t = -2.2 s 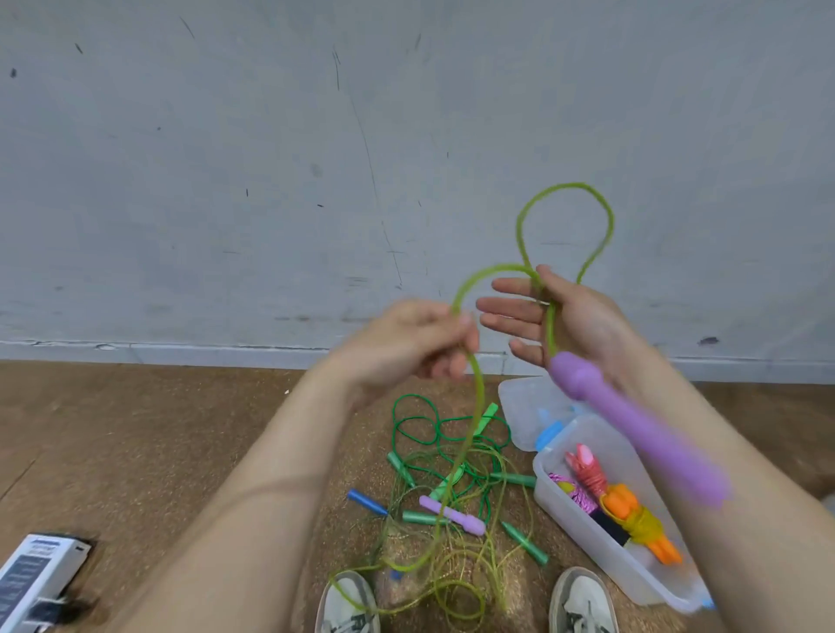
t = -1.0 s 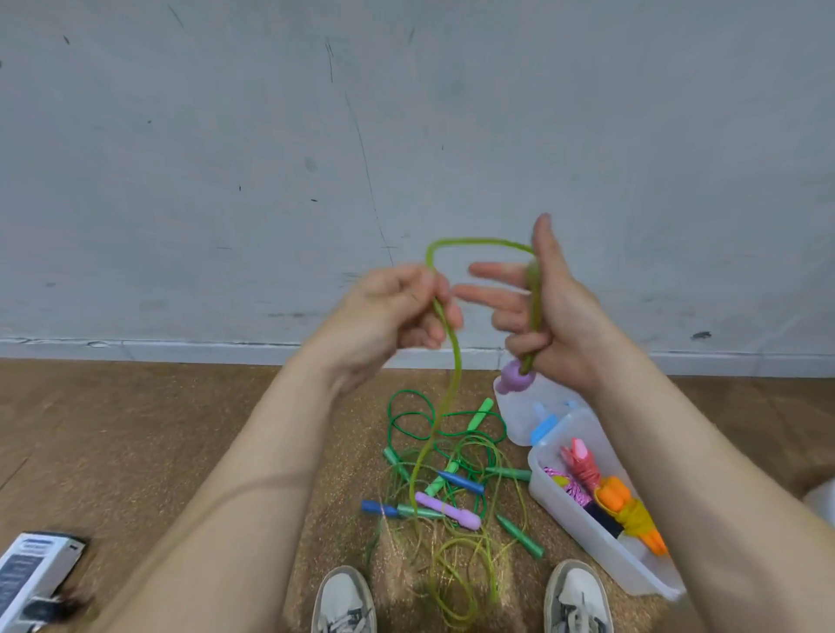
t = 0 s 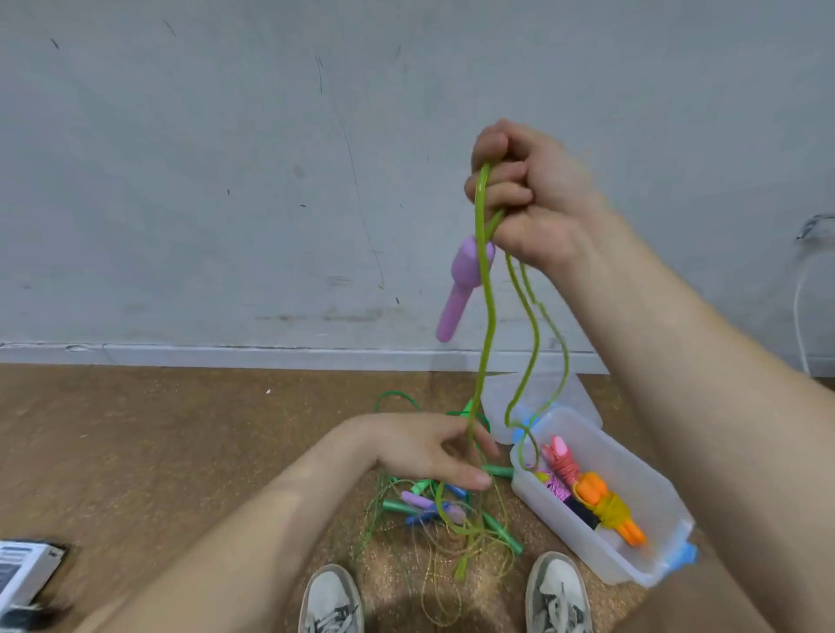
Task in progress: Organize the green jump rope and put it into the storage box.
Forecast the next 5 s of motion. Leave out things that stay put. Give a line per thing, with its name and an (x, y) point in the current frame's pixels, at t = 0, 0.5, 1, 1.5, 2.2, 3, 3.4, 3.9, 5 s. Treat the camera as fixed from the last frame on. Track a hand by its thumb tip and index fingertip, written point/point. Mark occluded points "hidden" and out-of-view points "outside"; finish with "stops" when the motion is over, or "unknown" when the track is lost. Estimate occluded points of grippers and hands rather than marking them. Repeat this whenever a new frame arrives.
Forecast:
green jump rope with purple handles: (489, 307) (464, 345) (408, 389) (459, 378) (401, 402) (414, 388) (442, 423) (424, 373) (427, 374)
left hand: (485, 482)/(493, 460) (397, 275)/(410, 292) (313, 226)/(331, 226) (446, 414)/(446, 429) (364, 274)/(381, 287) (357, 305)/(345, 300) (456, 372)/(458, 394) (416, 308)/(419, 319) (425, 296)/(436, 300)
right hand: (482, 129)/(498, 137) (498, 232)/(456, 282) (395, 395)/(389, 409) (477, 239)/(454, 246) (390, 385)/(394, 404) (458, 358)/(450, 320) (478, 347)/(466, 297) (445, 306)/(427, 341) (395, 386)/(388, 399)

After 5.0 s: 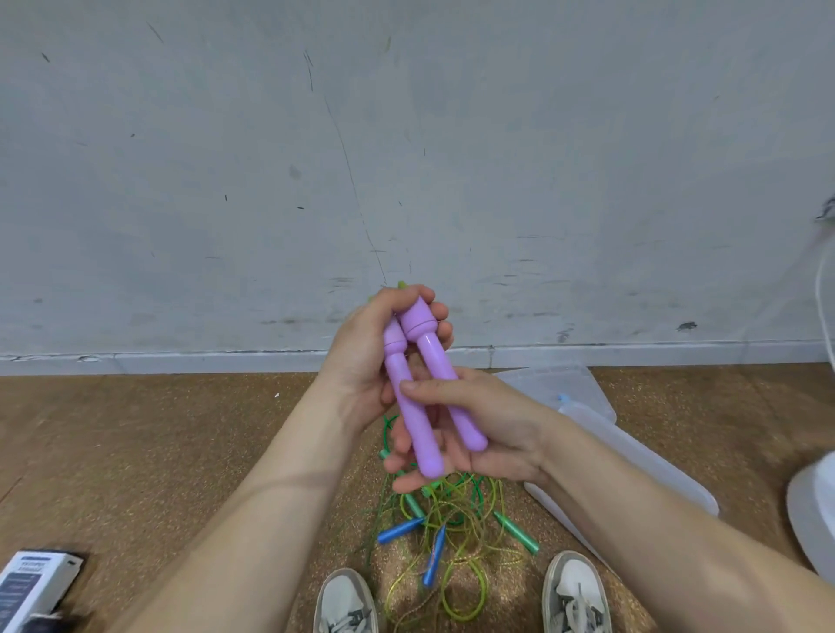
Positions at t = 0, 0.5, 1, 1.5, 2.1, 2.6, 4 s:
green jump rope with purple handles: (424, 378) (429, 377) (442, 349) (496, 306) (479, 424) (437, 493) (463, 493)
left hand: (420, 297)/(432, 301) (427, 294)/(434, 295) (381, 245)/(410, 320) (454, 290)/(471, 325) (472, 442)/(469, 426) (483, 453)/(456, 439) (489, 463)/(480, 451)
right hand: (390, 392)/(384, 406) (421, 360)/(376, 406) (417, 364)/(438, 393) (461, 314)/(483, 340) (503, 436)/(507, 437) (470, 531)/(516, 520) (511, 508)/(537, 499)

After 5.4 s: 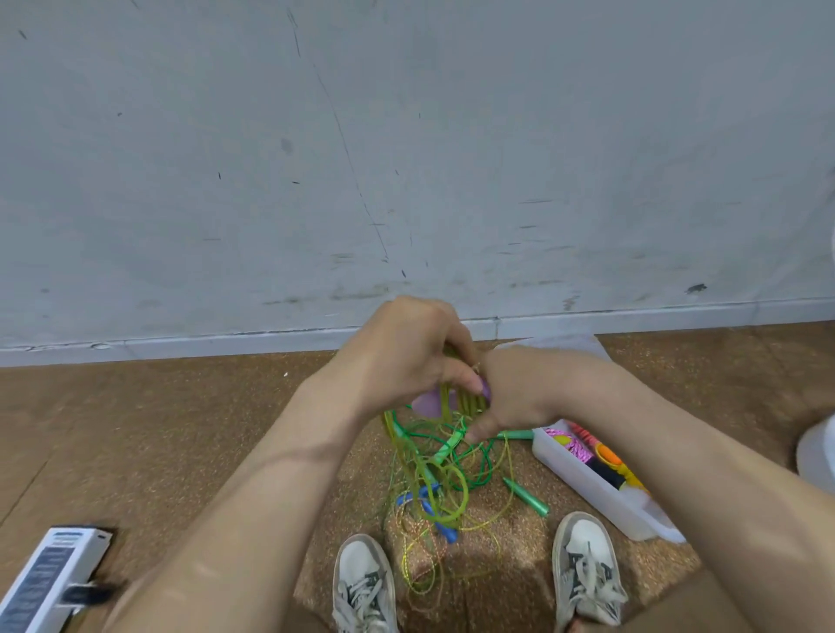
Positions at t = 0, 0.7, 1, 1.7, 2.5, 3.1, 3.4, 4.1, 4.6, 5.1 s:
green jump rope with purple handles: (454, 402) (466, 342) (499, 287) (488, 381) (466, 376) (508, 308) (477, 360) (447, 437) (459, 292) (506, 284)
left hand: (487, 384)/(480, 361) (478, 316)/(472, 354) (481, 319)/(491, 328) (487, 371)/(485, 352) (491, 332)/(482, 368) (481, 345)/(461, 349) (460, 360)/(450, 341) (453, 425)/(438, 393) (484, 315)/(499, 337) (450, 344)/(448, 337)
right hand: (464, 440)/(477, 401) (485, 407)/(507, 396) (498, 347)/(527, 331) (486, 384)/(488, 380) (498, 426)/(528, 430) (531, 350)/(542, 347) (491, 373)/(513, 380) (483, 478)/(508, 460) (445, 368)/(453, 378) (519, 333)/(531, 330)

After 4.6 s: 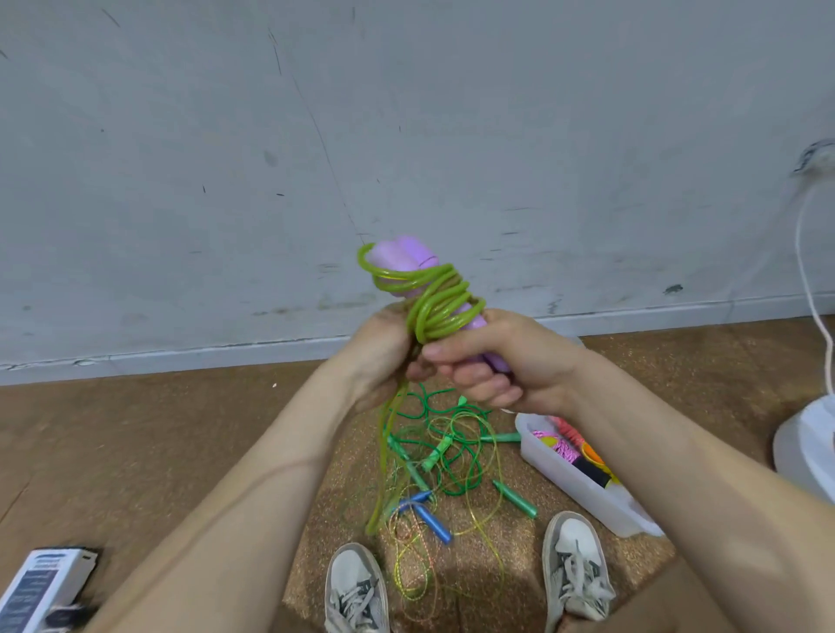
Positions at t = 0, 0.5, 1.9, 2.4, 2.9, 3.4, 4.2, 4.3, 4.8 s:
green jump rope with purple handles: (436, 298) (482, 290) (473, 299) (467, 338) (469, 321) (492, 265) (441, 412) (440, 409) (488, 383)
left hand: (461, 319)/(475, 340) (431, 348)/(429, 342) (461, 337)/(461, 367) (431, 347)/(434, 336) (410, 362)/(392, 370) (354, 318)/(367, 338) (422, 389)/(431, 374) (415, 388)/(424, 374) (469, 400)/(472, 376)
right hand: (423, 370)/(432, 380) (497, 336)/(507, 333) (472, 355)/(495, 355) (493, 364)/(509, 365) (482, 361)/(494, 362) (471, 320)/(495, 326) (491, 406)/(503, 405) (484, 400)/(496, 397) (476, 327)/(469, 375)

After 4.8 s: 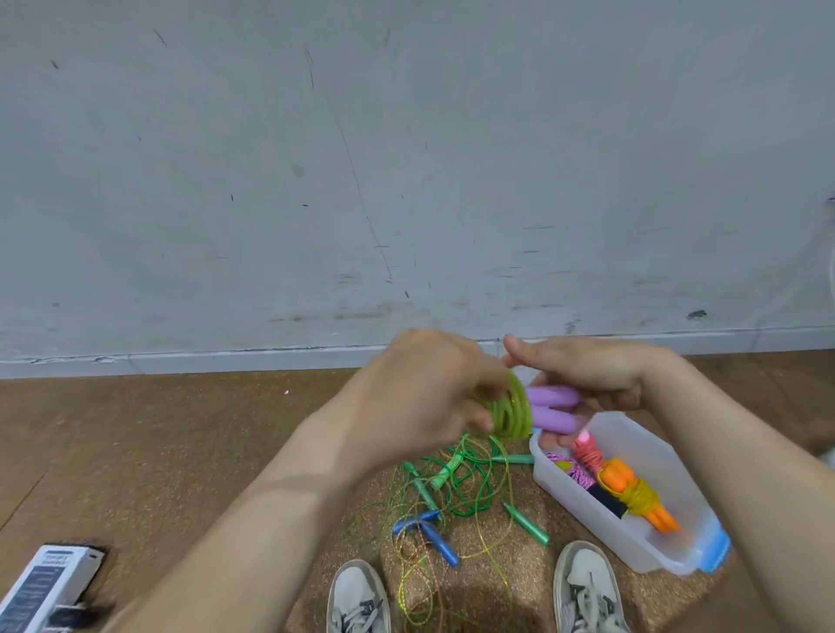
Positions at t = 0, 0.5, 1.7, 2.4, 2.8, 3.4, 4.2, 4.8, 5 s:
green jump rope with purple handles: (511, 407) (499, 397) (470, 344) (471, 339) (474, 341) (472, 359) (510, 382) (499, 375) (502, 373)
left hand: (493, 424)/(496, 399) (466, 422)/(480, 420) (448, 332)/(448, 301) (434, 356)/(432, 332) (450, 358)/(437, 343) (440, 353)/(430, 344) (451, 373)/(459, 341) (475, 358)/(454, 318) (474, 325)/(460, 325)
right hand: (502, 349)/(490, 396) (479, 415)/(474, 384) (440, 363)/(485, 332) (432, 364)/(464, 321) (442, 368)/(472, 332) (440, 398)/(472, 350) (483, 357)/(476, 368) (482, 331)/(454, 380) (483, 313)/(454, 368)

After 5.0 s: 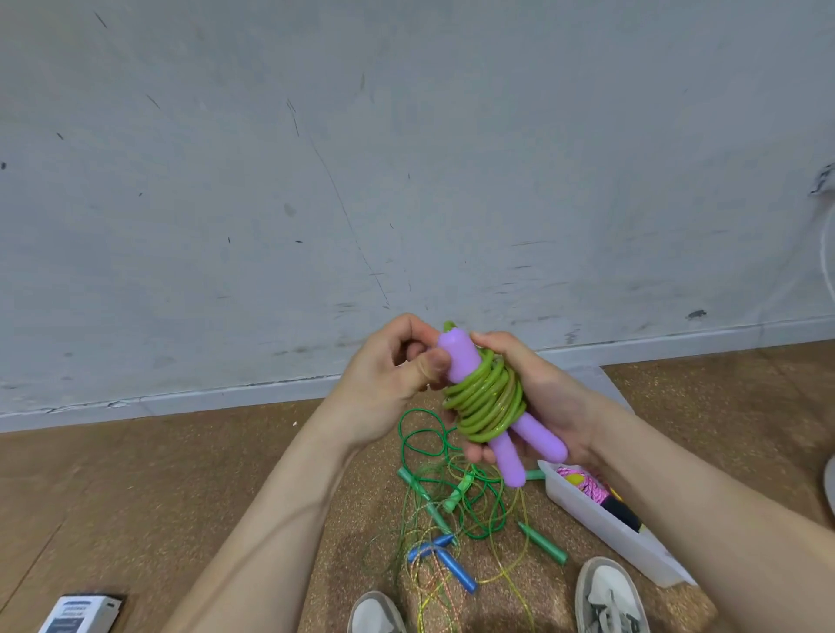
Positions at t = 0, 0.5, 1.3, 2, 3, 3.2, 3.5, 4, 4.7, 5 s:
green jump rope with purple handles: (485, 397) (491, 390) (491, 405) (495, 413) (486, 380) (493, 388) (493, 379) (490, 371) (528, 394) (575, 402)
left hand: (454, 353)/(442, 353) (469, 386)/(459, 327) (485, 368)/(454, 365) (493, 389)/(483, 361) (485, 332)/(454, 359) (491, 365)/(483, 363) (483, 380)/(473, 335) (492, 370)/(470, 316) (531, 368)/(508, 358) (559, 374)/(559, 384)
right hand: (462, 340)/(438, 396) (474, 344)/(450, 393) (461, 340)/(436, 389) (451, 355)/(430, 390) (461, 331)/(451, 357) (464, 339)/(453, 354) (494, 311)/(460, 354) (497, 311)/(472, 350) (524, 428)/(511, 384) (591, 421)/(576, 394)

